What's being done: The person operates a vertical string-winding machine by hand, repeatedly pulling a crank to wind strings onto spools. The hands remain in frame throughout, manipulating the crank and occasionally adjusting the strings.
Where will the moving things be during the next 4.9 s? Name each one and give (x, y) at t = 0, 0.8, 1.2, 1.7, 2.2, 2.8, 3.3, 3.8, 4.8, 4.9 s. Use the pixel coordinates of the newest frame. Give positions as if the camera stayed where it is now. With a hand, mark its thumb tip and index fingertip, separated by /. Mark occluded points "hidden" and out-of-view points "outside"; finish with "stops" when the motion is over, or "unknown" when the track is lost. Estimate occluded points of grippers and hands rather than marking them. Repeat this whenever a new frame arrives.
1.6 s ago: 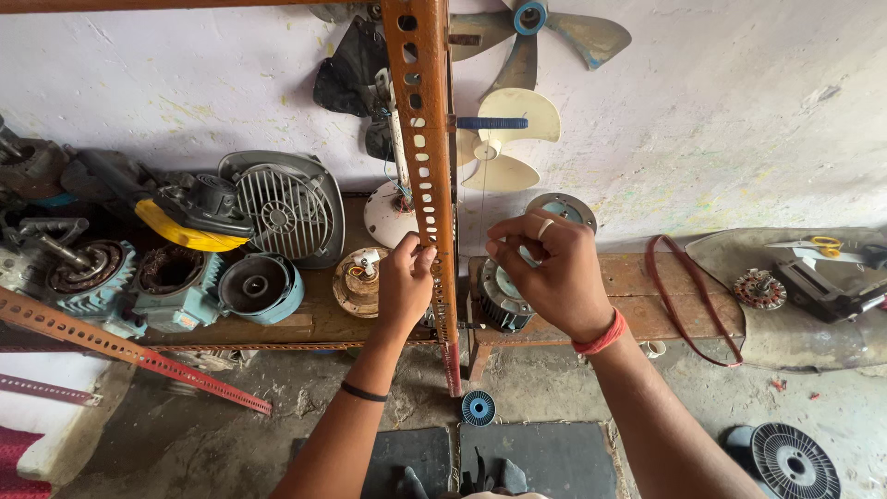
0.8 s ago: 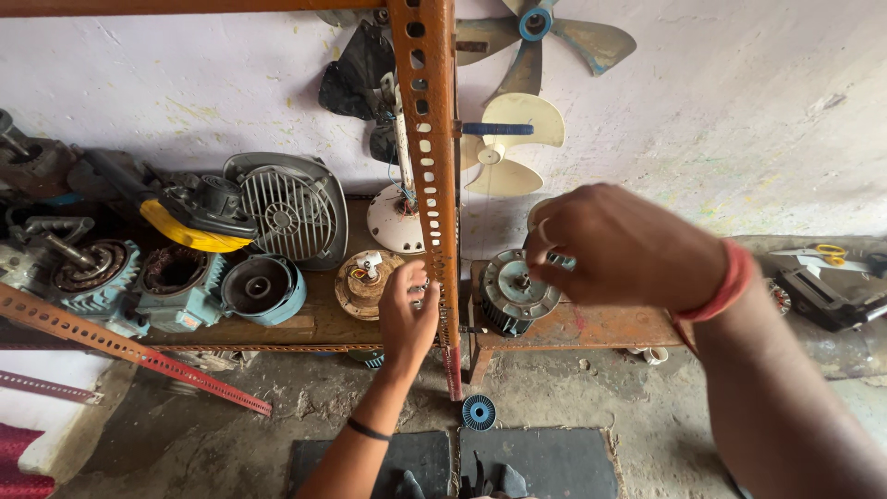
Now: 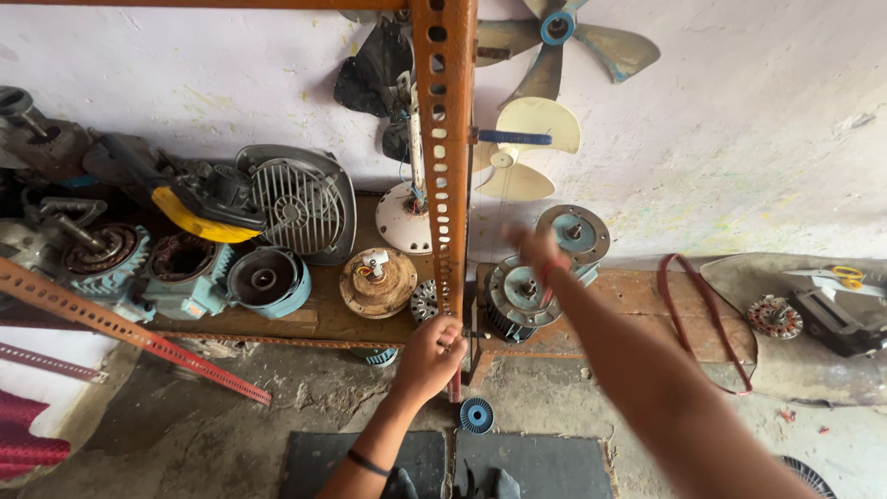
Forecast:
thin copper wire: (502, 222) (492, 253) (497, 250) (491, 250) (504, 235) (506, 240) (501, 233) (507, 226) (510, 239) (509, 242)
left hand: (463, 345)/(461, 332) (476, 394)/(467, 375) (464, 393)/(452, 354) (533, 420)/(519, 352) (554, 418)/(558, 400) (526, 438)/(528, 424) (509, 426)/(510, 414) (530, 387)/(528, 375) (535, 410)/(535, 398) (531, 411)/(531, 400)
right hand: (512, 233)/(506, 235) (484, 334)/(483, 337) (487, 344)/(489, 349) (503, 358)/(494, 370) (557, 152)/(570, 156) (496, 312)/(502, 315) (480, 353)/(488, 355) (511, 253)/(501, 257) (521, 279)/(510, 277) (507, 302)/(518, 310)

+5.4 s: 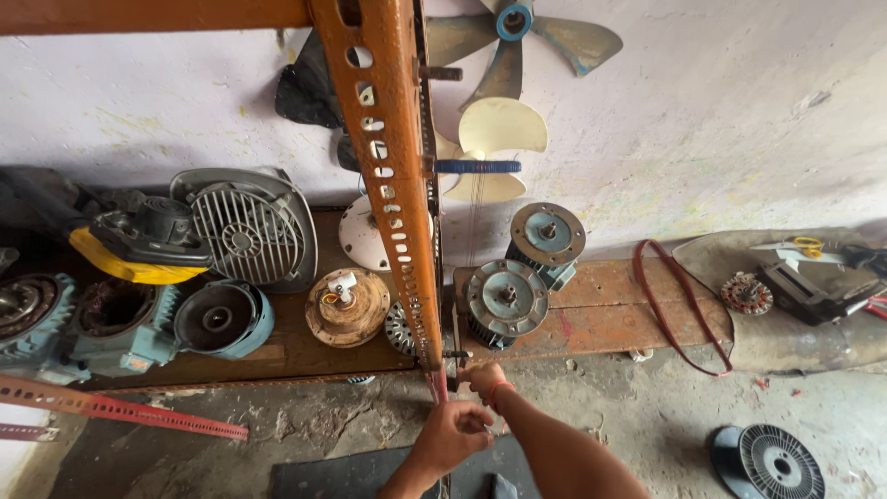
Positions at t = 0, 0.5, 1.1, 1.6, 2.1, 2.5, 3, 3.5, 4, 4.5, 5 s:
left hand: (491, 440)/(490, 426) (475, 394)/(473, 385) (488, 405)/(486, 393) (484, 417)/(482, 406) (472, 433)/(470, 423) (486, 428)/(486, 417) (504, 430)/(503, 417) (488, 433)/(487, 417) (485, 463)/(480, 426) (482, 456)/(479, 442) (489, 411)/(487, 403)
right hand: (455, 373)/(463, 381) (476, 333)/(493, 346) (489, 134)/(480, 137) (467, 281)/(467, 284) (454, 368)/(461, 375) (455, 350)/(452, 364) (489, 130)/(488, 130) (465, 314)/(464, 316) (460, 343)/(474, 352) (451, 368)/(453, 372) (466, 334)/(457, 347)

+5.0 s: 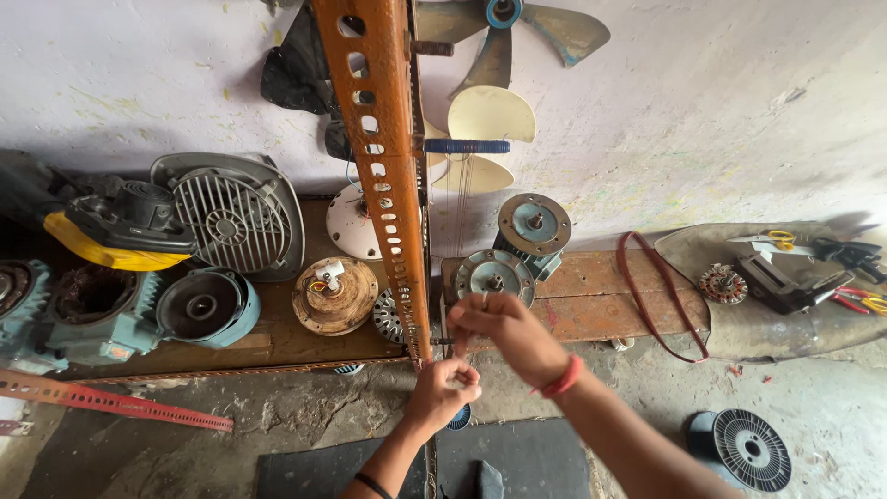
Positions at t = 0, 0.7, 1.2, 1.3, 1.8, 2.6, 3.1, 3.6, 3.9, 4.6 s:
left hand: (478, 390)/(476, 383) (493, 390)/(490, 383) (478, 386)/(475, 373) (471, 387)/(469, 370) (464, 410)/(458, 382) (459, 433)/(448, 399) (486, 411)/(464, 363) (511, 404)/(512, 387) (505, 412)/(505, 395) (489, 424)/(489, 397)
right hand: (457, 313)/(447, 326) (473, 99)/(475, 102) (447, 251)/(448, 259) (445, 266)/(444, 271) (448, 300)/(452, 304) (452, 346)/(465, 358) (435, 358)/(431, 374) (479, 189)/(499, 209) (474, 117)/(469, 108) (463, 296)/(464, 302)

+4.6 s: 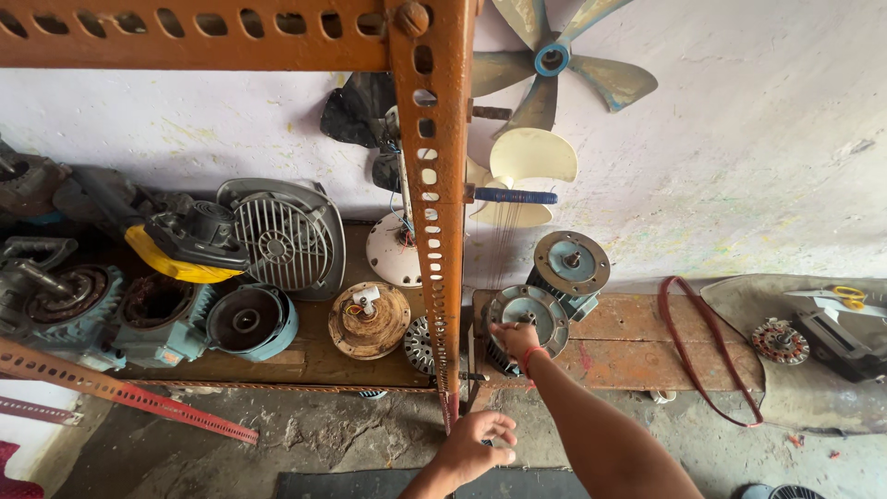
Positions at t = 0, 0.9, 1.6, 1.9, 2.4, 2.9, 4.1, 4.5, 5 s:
left hand: (512, 458)/(513, 430) (492, 471)/(492, 456) (524, 441)/(527, 428) (519, 451)/(521, 437) (497, 461)/(499, 446) (494, 469)/(496, 454) (502, 455)/(503, 439) (489, 467)/(489, 438) (487, 478)/(488, 449)
right hand: (491, 325)/(492, 331) (468, 398)/(472, 409) (511, 259)/(532, 277) (505, 184)/(505, 184) (488, 353)/(492, 356) (471, 405)/(473, 403) (488, 322)/(488, 326) (476, 358)/(489, 370) (479, 375)/(499, 389)

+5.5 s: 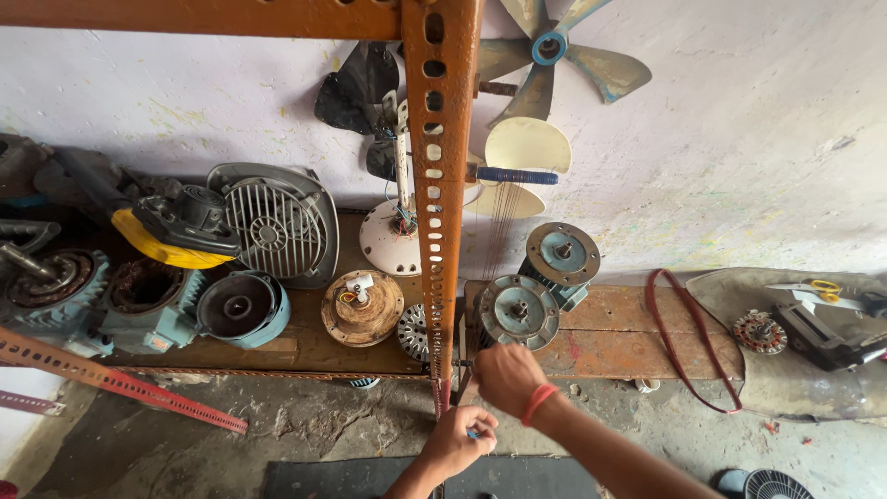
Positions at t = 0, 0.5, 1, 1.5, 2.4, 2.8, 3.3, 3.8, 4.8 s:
left hand: (492, 444)/(494, 428) (508, 438)/(512, 423) (497, 437)/(500, 421) (486, 444)/(488, 428) (504, 434)/(505, 417) (507, 441)/(509, 424) (494, 439)/(495, 423) (490, 454)/(483, 416) (488, 422)/(488, 404)
right hand: (482, 370)/(491, 379) (517, 181)/(547, 197) (489, 275)/(491, 277) (486, 350)/(496, 355) (500, 294)/(526, 315) (510, 158)/(506, 154) (480, 314)/(485, 319) (471, 344)/(484, 356) (479, 338)/(467, 350)

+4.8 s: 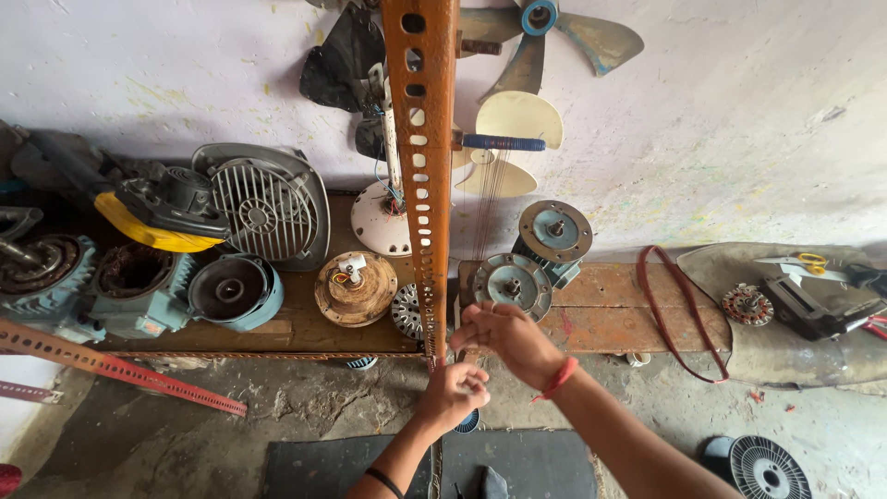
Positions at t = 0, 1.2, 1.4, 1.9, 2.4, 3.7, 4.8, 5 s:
left hand: (486, 397)/(486, 380) (488, 397)/(487, 382) (487, 395)/(486, 379) (494, 417)/(484, 381) (484, 424)/(472, 387) (520, 419)/(520, 411) (482, 435)/(471, 400) (489, 427)/(474, 402)
right hand: (476, 314)/(464, 327) (496, 150)/(493, 149) (487, 205)/(482, 205) (461, 271)/(466, 282) (466, 327)/(477, 337) (517, 119)/(515, 116) (454, 366)/(460, 373) (449, 369)/(451, 378)

